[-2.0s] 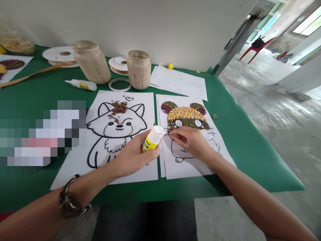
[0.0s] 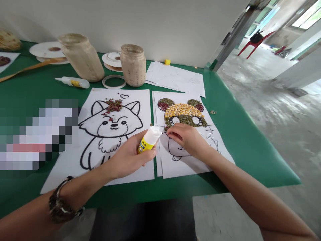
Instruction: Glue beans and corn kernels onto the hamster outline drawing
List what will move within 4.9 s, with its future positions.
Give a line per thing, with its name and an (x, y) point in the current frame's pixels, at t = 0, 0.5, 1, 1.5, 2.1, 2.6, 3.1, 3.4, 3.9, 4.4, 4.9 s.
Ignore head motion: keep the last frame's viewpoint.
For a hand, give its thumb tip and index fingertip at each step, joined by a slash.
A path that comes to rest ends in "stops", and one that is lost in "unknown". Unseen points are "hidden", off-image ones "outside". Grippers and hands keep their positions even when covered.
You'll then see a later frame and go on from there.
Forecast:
yellow and white glue stick: (149, 139) (148, 139) (140, 133) (132, 127) (144, 134) (143, 135) (149, 139) (155, 149) (157, 153) (157, 150) (157, 150)
green mung bean: (151, 125) (149, 124) (136, 120) (125, 114) (143, 123) (141, 123) (150, 126) (162, 137) (164, 142) (163, 140) (162, 138)
left hand: (156, 152)/(154, 151) (155, 152)/(153, 150) (157, 140)/(153, 140) (150, 132)/(145, 135) (153, 138)/(150, 140) (153, 140)/(150, 143) (157, 145)/(154, 149) (161, 155)/(157, 158) (164, 160)/(163, 161) (164, 157)/(160, 159) (167, 159)/(159, 160)
right hand: (168, 134)/(167, 137) (171, 135)/(168, 128) (172, 153)/(157, 139) (176, 136)/(172, 135) (175, 130)/(168, 133) (173, 131)/(168, 136) (173, 128)/(174, 128) (176, 129)/(171, 123) (171, 141)/(163, 129) (173, 142)/(165, 138) (170, 145)/(159, 140)

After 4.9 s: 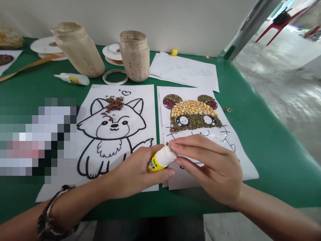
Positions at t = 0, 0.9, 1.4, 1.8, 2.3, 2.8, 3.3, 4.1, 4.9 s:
yellow and white glue stick: (161, 159) (159, 155) (152, 143) (165, 177) (166, 179) (165, 178) stops
green mung bean: (167, 144) (163, 139) (154, 126) (171, 161) (174, 164) stops
left hand: (173, 171)/(164, 173) (169, 163)/(162, 167) (165, 151)/(156, 156) (175, 195)/(160, 187) (175, 197)/(159, 188) (173, 195)/(158, 187) (172, 196)/(162, 189) (173, 195)/(160, 188) (172, 192)/(159, 185)
right hand: (177, 156)/(163, 151) (179, 153)/(168, 149) (190, 139)/(179, 136) (176, 166)/(173, 133) (174, 164)/(172, 134) (175, 167)/(171, 134) (174, 160)/(171, 134) (175, 162)/(172, 137) (185, 140)/(174, 134)

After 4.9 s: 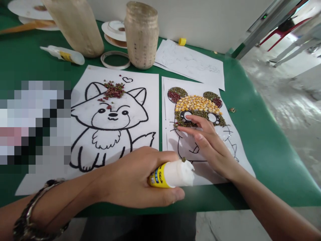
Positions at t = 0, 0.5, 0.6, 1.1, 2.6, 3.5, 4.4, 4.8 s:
green mung bean: (184, 159) (185, 160) (184, 161) (185, 162) (190, 167) (187, 166) stops
right hand: (193, 137)/(179, 129) (189, 142)/(180, 131) (188, 142)/(181, 131) (187, 143)/(183, 133) (178, 127)/(178, 130) (180, 126)/(179, 129) (181, 127)/(178, 132) (188, 129)/(182, 133)

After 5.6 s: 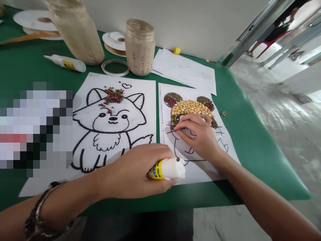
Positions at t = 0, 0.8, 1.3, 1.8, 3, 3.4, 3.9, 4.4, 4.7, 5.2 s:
yellow and white glue stick: (167, 169) (164, 155) (163, 146) (165, 143) (163, 141) (163, 140) (165, 142) stops
green mung bean: (178, 159) (172, 143) hidden hidden hidden (169, 125) hidden hidden hidden hidden
left hand: (172, 178)/(166, 174) (172, 164)/(172, 151) (174, 154)/(171, 149) (174, 151)/(171, 152) (172, 150)/(169, 149) (172, 149)/(169, 150) (174, 150)/(169, 150) (175, 152)/(170, 151) (174, 153)/(173, 142) (175, 154)/(175, 137)
right hand: (178, 128)/(176, 132) (177, 129)/(175, 134) (179, 129)/(174, 131) (177, 130)/(174, 132) (184, 124)/(181, 131) (187, 124)/(184, 131) (187, 125)/(183, 131) (180, 131)/(173, 133) (179, 131)/(173, 134) (179, 131)/(175, 134)

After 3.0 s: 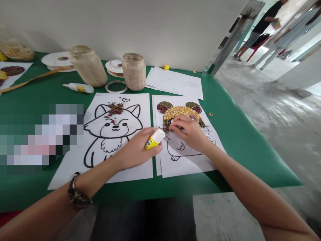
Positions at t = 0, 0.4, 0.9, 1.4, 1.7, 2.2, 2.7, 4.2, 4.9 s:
left hand: (162, 145)/(160, 146) (162, 144)/(160, 146) (163, 145)/(161, 147) (164, 147)/(162, 148) (164, 147)/(165, 141) (164, 148)/(166, 136) (164, 148)/(166, 137) (164, 143)/(161, 146) (162, 142)/(162, 144)
right hand: (172, 125)/(171, 132) (174, 125)/(173, 131) (174, 125)/(172, 131) (169, 131)/(165, 134) (169, 132)/(165, 135) (169, 132)/(167, 135) (169, 131)/(166, 135) (177, 125)/(179, 128) (176, 125)/(183, 135)

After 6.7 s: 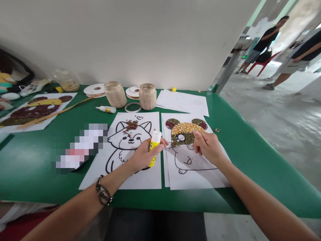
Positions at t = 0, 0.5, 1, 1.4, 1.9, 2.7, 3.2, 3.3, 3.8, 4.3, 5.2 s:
yellow and white glue stick: (154, 146) (154, 147) (160, 160) (162, 164) (162, 162) (157, 158) (155, 157) (155, 157) (156, 155) (156, 154) (155, 151)
left hand: (164, 144)/(165, 148) (165, 151)/(164, 154) (169, 175)/(168, 170) (168, 179)/(168, 175) (168, 175)/(168, 174) (166, 165)/(165, 170) (163, 162)/(161, 170) (164, 162)/(161, 171) (165, 161)/(160, 169) (168, 162)/(160, 167) (166, 156)/(158, 163)
right hand: (191, 132)/(197, 146) (185, 134)/(191, 141) (169, 142)/(168, 144) (166, 153)/(163, 154) (170, 149)/(168, 151) (170, 153)/(163, 151) (169, 154)/(163, 152) (168, 154)/(162, 152) (168, 153)/(162, 151) (169, 153)/(162, 152) (173, 150)/(168, 148)

